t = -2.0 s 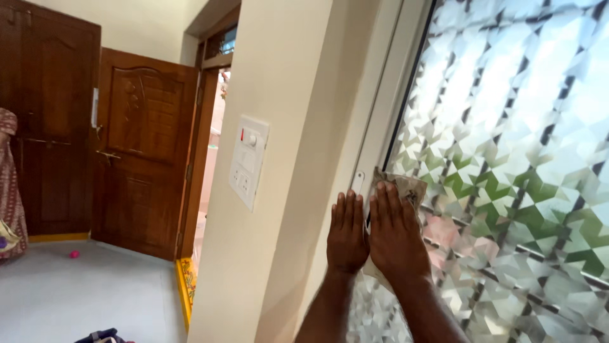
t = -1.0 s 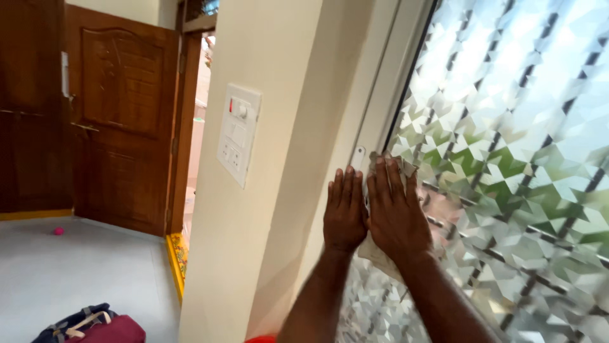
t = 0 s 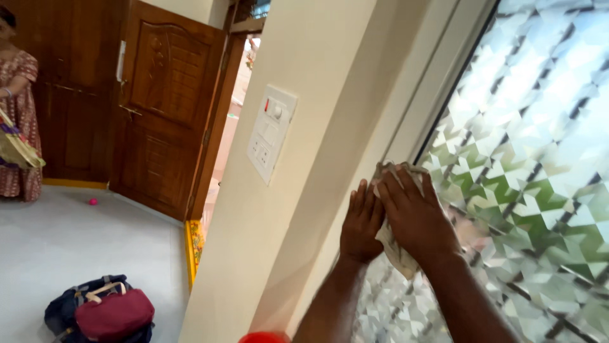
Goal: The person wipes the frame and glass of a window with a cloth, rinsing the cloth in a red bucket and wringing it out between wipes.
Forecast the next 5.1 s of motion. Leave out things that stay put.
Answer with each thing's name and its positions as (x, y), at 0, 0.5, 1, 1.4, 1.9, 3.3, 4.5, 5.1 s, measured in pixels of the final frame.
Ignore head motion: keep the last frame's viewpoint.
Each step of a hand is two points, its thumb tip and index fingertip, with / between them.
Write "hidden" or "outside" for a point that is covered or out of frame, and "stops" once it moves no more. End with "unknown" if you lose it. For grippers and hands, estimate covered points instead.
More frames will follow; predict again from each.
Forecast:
beige cleaning cloth: (400, 217) (448, 251) (506, 310) (520, 339) outside hidden hidden hidden
left hand: (378, 221)/(380, 193) (384, 216)/(382, 190) (393, 234)/(391, 206) (483, 314)/(485, 269) outside unknown
right hand: (393, 209)/(383, 181) (438, 245)/(439, 211) (495, 302)/(501, 263) (505, 329)/(511, 284) outside unknown

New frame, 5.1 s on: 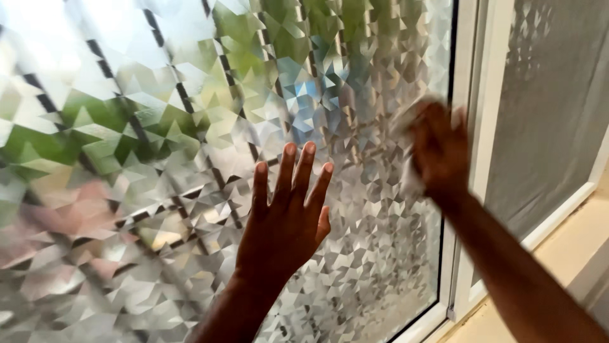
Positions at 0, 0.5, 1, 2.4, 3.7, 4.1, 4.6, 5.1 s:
beige cleaning cloth: (415, 148) (436, 192) (351, 184) (377, 188) (371, 220) (439, 161) (324, 220) (418, 190)
left hand: (324, 210)/(324, 163) (319, 209)/(319, 162) (314, 208)/(314, 162) (304, 209)/(314, 170) (298, 209)/(309, 175) (295, 207)/(305, 173) (284, 211)/(283, 171) (275, 217)/(278, 179)
right hand: (411, 135)/(409, 126) (433, 182)/(434, 167) (353, 191)/(348, 173) (383, 210)/(364, 193) (371, 235)/(363, 219) (439, 160)/(453, 134) (323, 253)/(314, 236) (417, 188)/(428, 158)

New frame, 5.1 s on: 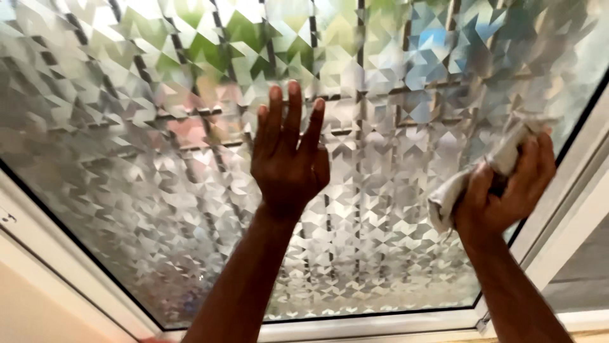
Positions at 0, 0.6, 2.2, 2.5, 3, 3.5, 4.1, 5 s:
beige cleaning cloth: (487, 170) (285, 205) (236, 200) (263, 207) (277, 142) (270, 167) (274, 153) (259, 198)
left hand: (307, 134)/(322, 96) (137, 151)/(143, 143) (92, 166)/(95, 143) (81, 170)/(88, 145) (82, 175)/(70, 139) (115, 193)/(72, 158) (133, 207)/(76, 173) (136, 210)/(80, 178)
right hand: (487, 168)/(521, 137) (301, 211)/(283, 200) (243, 205)/(234, 189) (268, 218)/(257, 199) (282, 147)/(282, 119) (283, 170)/(268, 139) (281, 171)/(268, 128) (272, 211)/(251, 186)

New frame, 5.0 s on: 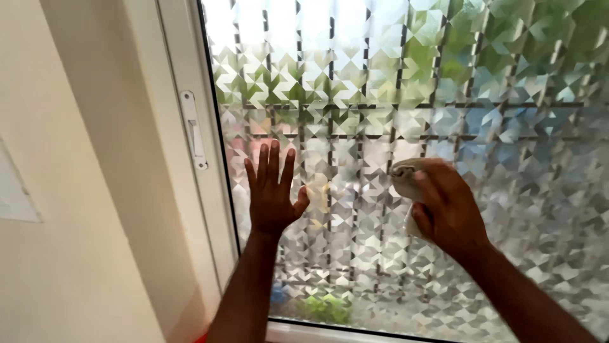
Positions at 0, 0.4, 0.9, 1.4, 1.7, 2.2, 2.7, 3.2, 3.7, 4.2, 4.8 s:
beige cleaning cloth: (412, 191) (445, 203) (542, 117) (477, 169) (403, 186) (390, 188) (450, 141) (413, 197) (289, 154) (245, 145) (256, 197)
left hand: (303, 187)/(290, 150) (306, 186)/(295, 150) (379, 172)/(393, 153) (367, 166)/(363, 144) (358, 159)/(362, 130) (358, 160)/(365, 133) (354, 159)/(361, 132) (349, 166)/(353, 137) (256, 157)/(250, 145) (193, 149)/(186, 128) (197, 156)/(196, 137)
right hand: (416, 206)/(414, 177) (418, 197)/(450, 161) (524, 131)/(552, 117) (446, 177)/(439, 159) (411, 197)/(407, 177) (398, 187)/(400, 147) (457, 148)/(464, 109) (418, 205)/(404, 170) (314, 162)/(287, 128) (256, 144)/(238, 118) (269, 201)/(253, 175)

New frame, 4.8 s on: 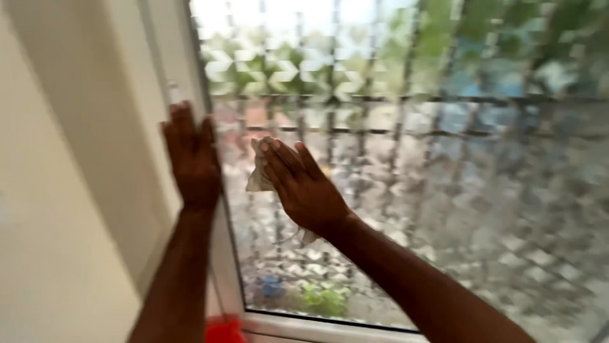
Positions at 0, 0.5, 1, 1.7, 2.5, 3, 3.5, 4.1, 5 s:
beige cleaning cloth: (276, 181) outside (571, 155) outside outside (448, 261) outside (489, 279) (535, 302)
left hand: (209, 134)/(209, 113) (347, 162)/(358, 128) (513, 164)/(552, 126) (510, 147)/(551, 115) (513, 157)/(541, 128) (513, 158)/(528, 131) (436, 262)/(447, 253) (388, 263)/(385, 247) (366, 274)/(365, 266)
right hand: (288, 186)/(274, 157) outside (574, 168)/(588, 135) outside (568, 229)/(592, 209) (450, 266)/(445, 243) (580, 305)/(598, 292) (482, 276)/(475, 279) (545, 309)/(544, 296)

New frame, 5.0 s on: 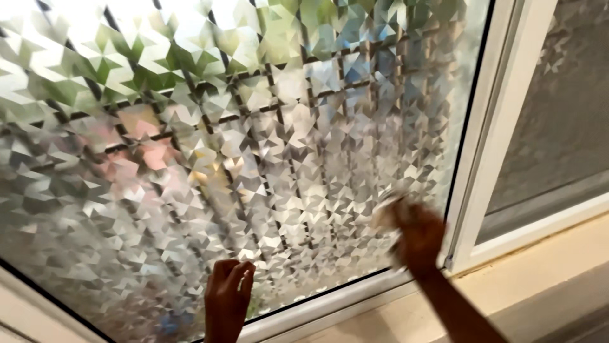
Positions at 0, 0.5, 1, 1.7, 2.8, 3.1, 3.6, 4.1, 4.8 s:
beige cleaning cloth: (395, 219) (433, 228) (293, 315) (366, 173) outside outside outside hidden hidden
left hand: (252, 271)/(248, 264) (255, 269)/(253, 267) (255, 269)/(254, 266) (259, 211)/(256, 197) outside outside outside unknown
right hand: (403, 221)/(399, 211) (427, 241)/(429, 228) (282, 329)/(275, 318) (370, 177)/(370, 161) outside outside outside unknown

